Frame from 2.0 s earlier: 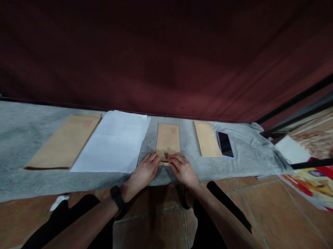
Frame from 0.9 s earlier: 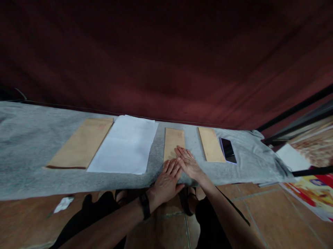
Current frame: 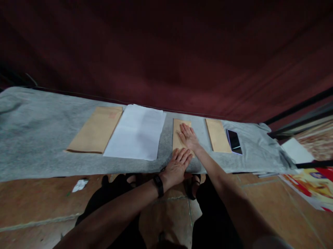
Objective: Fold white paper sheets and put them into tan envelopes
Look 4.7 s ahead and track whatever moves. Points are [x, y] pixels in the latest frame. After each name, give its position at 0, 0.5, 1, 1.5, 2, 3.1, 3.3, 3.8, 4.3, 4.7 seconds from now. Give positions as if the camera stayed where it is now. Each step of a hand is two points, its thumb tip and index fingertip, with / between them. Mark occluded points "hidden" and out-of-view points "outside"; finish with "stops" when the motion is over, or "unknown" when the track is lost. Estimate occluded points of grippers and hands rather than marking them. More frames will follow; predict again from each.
tan envelope: [183, 137] [183, 137] [183, 137] [182, 138] [182, 137] [197, 137] [193, 140] [188, 140] stops
left hand: [189, 174]/[193, 157] [188, 176]/[191, 159] [189, 176]/[191, 158] [186, 170]/[186, 155] [178, 159]/[178, 148] [187, 150]/[187, 146] [185, 152]/[184, 145] [177, 154]/[180, 149] [183, 164]/[189, 157] [186, 170]/[191, 158]
right hand: [180, 134]/[180, 126] [180, 151]/[174, 146] [178, 129]/[176, 122] [181, 134]/[185, 127] [180, 155]/[185, 144] [201, 148]/[194, 152] [195, 150]/[187, 153] [189, 159]/[186, 151] [190, 141]/[190, 133] [189, 134]/[190, 128]

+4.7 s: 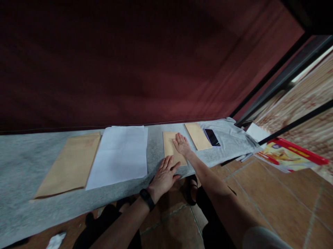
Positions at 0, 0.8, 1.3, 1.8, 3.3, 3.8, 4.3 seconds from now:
right hand: [174, 142]/[174, 136] [179, 167]/[178, 156] [177, 163]/[177, 153] [170, 144]/[169, 138] [179, 170]/[183, 159] [182, 169]/[184, 158] [188, 161]/[187, 163]

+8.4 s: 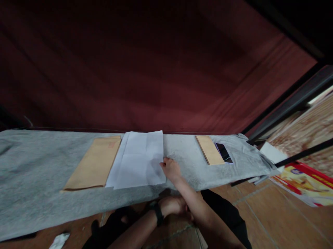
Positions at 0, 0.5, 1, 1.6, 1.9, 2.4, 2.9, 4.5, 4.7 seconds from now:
white paper sheet: [143, 158] [181, 154] [181, 158] [184, 158] [184, 157] [183, 158] stops
right hand: [162, 164]/[165, 166] [196, 158]/[199, 162] [198, 161]/[199, 164] [197, 161]/[196, 158] [184, 165]/[182, 157] [181, 153]/[179, 147] [191, 152]/[192, 147] [183, 145]/[186, 140] [184, 148]/[186, 142]

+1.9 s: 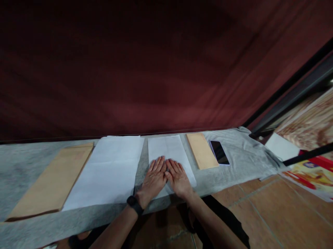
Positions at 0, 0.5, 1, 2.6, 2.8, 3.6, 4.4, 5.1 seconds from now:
left hand: [166, 174]/[168, 162] [160, 166]/[160, 156] [152, 164]/[153, 155] [154, 169]/[153, 162] [153, 166]/[152, 159] [164, 172]/[165, 161] [167, 196]/[170, 179] [155, 195]/[165, 186]
right hand: [168, 173]/[167, 162] [166, 158]/[165, 150] [179, 155]/[181, 149] [171, 147]/[175, 141] [170, 151]/[174, 143] [171, 170]/[173, 158] [182, 177]/[182, 164] [196, 179]/[184, 169]

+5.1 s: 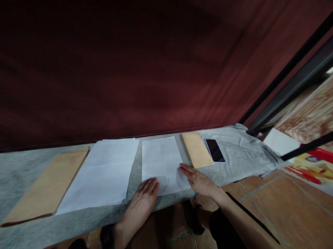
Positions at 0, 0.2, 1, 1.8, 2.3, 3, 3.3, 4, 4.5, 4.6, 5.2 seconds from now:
white paper sheet: [163, 163] [162, 164] [164, 177] [164, 167] [164, 165] [163, 173] [171, 159] [169, 148] [171, 156] [169, 159] [161, 168]
left hand: [149, 197]/[160, 187] [150, 189]/[156, 187] [139, 193]/[153, 187] [144, 177]/[145, 179] [147, 174]/[145, 180] [142, 180]/[146, 181] [144, 173]/[144, 169] [147, 165]/[148, 164] [149, 164]/[149, 163] [149, 167]/[148, 163] [145, 177]/[142, 164]
right hand: [191, 179]/[178, 169] [192, 180]/[178, 172] [182, 191]/[175, 189] [180, 174]/[178, 173] [180, 168]/[179, 169] [179, 182]/[176, 182] [186, 163]/[184, 162] [186, 145]/[184, 144] [190, 143]/[188, 141] [186, 144]/[184, 142] [180, 167]/[174, 157]

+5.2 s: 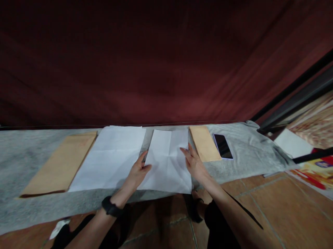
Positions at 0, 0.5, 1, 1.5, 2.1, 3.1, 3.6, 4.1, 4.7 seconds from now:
white paper sheet: [168, 158] [168, 158] [169, 162] [168, 156] [168, 149] [167, 149] [166, 152] stops
left hand: [152, 165]/[149, 153] [152, 167]/[152, 160] [142, 184]/[159, 173] [154, 172]/[156, 168] [154, 150]/[152, 154] [151, 149]/[150, 143] [149, 153]/[148, 149] [167, 154]/[164, 145] [160, 154]/[152, 145]
right hand: [187, 159]/[181, 149] [190, 180]/[179, 167] [192, 181]/[181, 176] [188, 164]/[191, 173] [185, 149]/[187, 152] [174, 146]/[173, 139] [164, 156]/[164, 147] [168, 155]/[165, 146] [176, 146]/[181, 139]

